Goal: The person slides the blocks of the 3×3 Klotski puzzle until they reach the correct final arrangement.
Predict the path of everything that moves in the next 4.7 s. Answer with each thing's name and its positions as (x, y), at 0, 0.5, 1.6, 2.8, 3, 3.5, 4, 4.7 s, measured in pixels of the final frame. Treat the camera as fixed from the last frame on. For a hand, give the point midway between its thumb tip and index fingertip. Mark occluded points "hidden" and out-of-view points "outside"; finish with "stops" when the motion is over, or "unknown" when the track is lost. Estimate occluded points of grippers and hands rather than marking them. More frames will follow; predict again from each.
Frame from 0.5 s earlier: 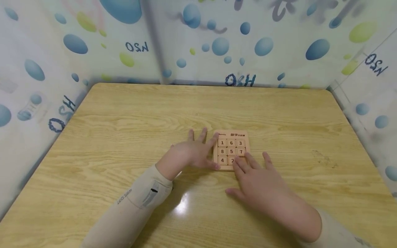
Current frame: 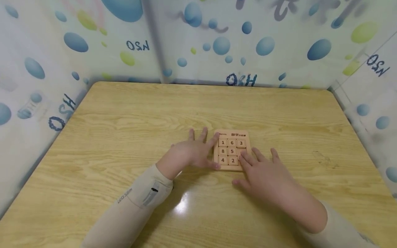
wooden number tile 2: (233, 161) (233, 161) (233, 161) (233, 161) (233, 161) (233, 161) (233, 161) (232, 151)
wooden number tile 5: (232, 152) (233, 151) (242, 151) (242, 151) (241, 151) (242, 161) stops
wooden number tile 7: (242, 155) hidden (242, 161) (233, 161) stops
right hand: (231, 169) (225, 165) (233, 174) (225, 171) (231, 166) (232, 156) (225, 157) (224, 163)

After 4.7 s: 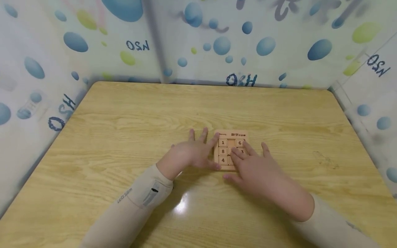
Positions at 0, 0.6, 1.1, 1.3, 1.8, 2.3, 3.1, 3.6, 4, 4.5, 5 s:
wooden number tile 1: (223, 143) (223, 143) (223, 143) (223, 143) (223, 143) (223, 143) (223, 143) (223, 143) (223, 143) (222, 142) (223, 151)
wooden number tile 2: (232, 152) (232, 150) (232, 143) stops
wooden number tile 3: (242, 152) (242, 152) (241, 152) (241, 152) (232, 151) (232, 151) (232, 151) (236, 151) (242, 151) stops
wooden number tile 6: (240, 143) (241, 143) (241, 143) (241, 143) (241, 143) (241, 151) (241, 152) (241, 142) stops
wooden number tile 8: (223, 151) (223, 151) (223, 151) (223, 151) (223, 151) (223, 151) (223, 151) (223, 151) (223, 151) (227, 151) (232, 151)
right hand: (224, 163) (228, 157) (226, 156) (231, 162) (230, 155) (231, 162) (229, 164) (225, 163) (214, 165) (216, 159) (214, 166)

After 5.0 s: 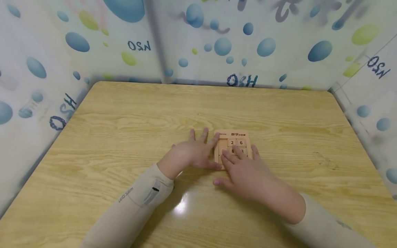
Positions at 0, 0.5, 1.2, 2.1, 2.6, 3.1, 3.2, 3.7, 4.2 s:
wooden number tile 2: (232, 143) (231, 142) (223, 140) stops
wooden number tile 3: (242, 151) (242, 151) (242, 151) (241, 146) (241, 144) stops
wooden number tile 6: (241, 143) (241, 143) (241, 143) (232, 143) (231, 142) (231, 142) (231, 142) (232, 147) (232, 151)
wooden number tile 8: (233, 151) (233, 151) (233, 151) (233, 151) (233, 151) (233, 150) (241, 150) stops
right hand: (215, 166) (224, 155) (234, 146) (228, 155) (232, 158) (227, 161) (229, 161) (222, 157) (229, 151)

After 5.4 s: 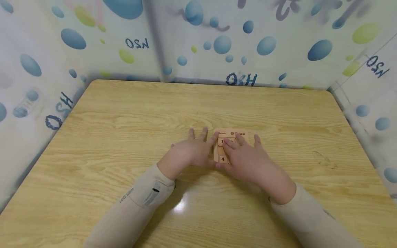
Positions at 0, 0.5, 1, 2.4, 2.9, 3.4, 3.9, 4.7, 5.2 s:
wooden number tile 4: (223, 159) (223, 159) (223, 159) (223, 150) stops
wooden number tile 6: (232, 151) (232, 151) (232, 151) (232, 151) (232, 151) (233, 150) (234, 159) stops
wooden number tile 7: (233, 159) (233, 159) (233, 159) (232, 159) (224, 159) stops
wooden number tile 8: (241, 151) (241, 151) (241, 151) (241, 151) (241, 151) (241, 151) (241, 151) (234, 151) (233, 151)
right hand: (216, 154) (217, 161) (215, 175) (222, 175) (215, 170) (225, 161) (224, 170) (226, 165) (229, 179)

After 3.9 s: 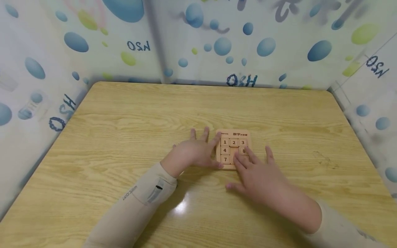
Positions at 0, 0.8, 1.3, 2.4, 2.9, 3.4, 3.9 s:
wooden number tile 5: hidden hidden (244, 160) (244, 151) (244, 151) (243, 151) (234, 151)
wooden number tile 6: (235, 159) (235, 160) (235, 160) (239, 161) (241, 160) (244, 160) hidden
wooden number tile 8: (244, 151) (235, 151) (234, 151) (234, 151) (234, 151) (235, 160) (235, 160)
right hand: (226, 170) (227, 165) (230, 178) (229, 175) (225, 165) (235, 164) (227, 163)

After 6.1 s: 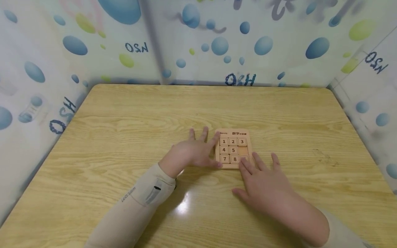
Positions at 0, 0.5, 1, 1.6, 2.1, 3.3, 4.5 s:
wooden number tile 6: (244, 159) (241, 150) (238, 148) stops
wooden number tile 8: (235, 159) (234, 158) (243, 158) (243, 158) (235, 156) hidden (234, 155)
wooden puzzle tray: (234, 149) (234, 149) (234, 149) (233, 148) (224, 147) stops
left hand: (218, 148) (218, 147) (218, 148) (218, 147) (210, 147) stops
right hand: (231, 177) (228, 168) (237, 171) (235, 169) (230, 161) (221, 164) (222, 169)

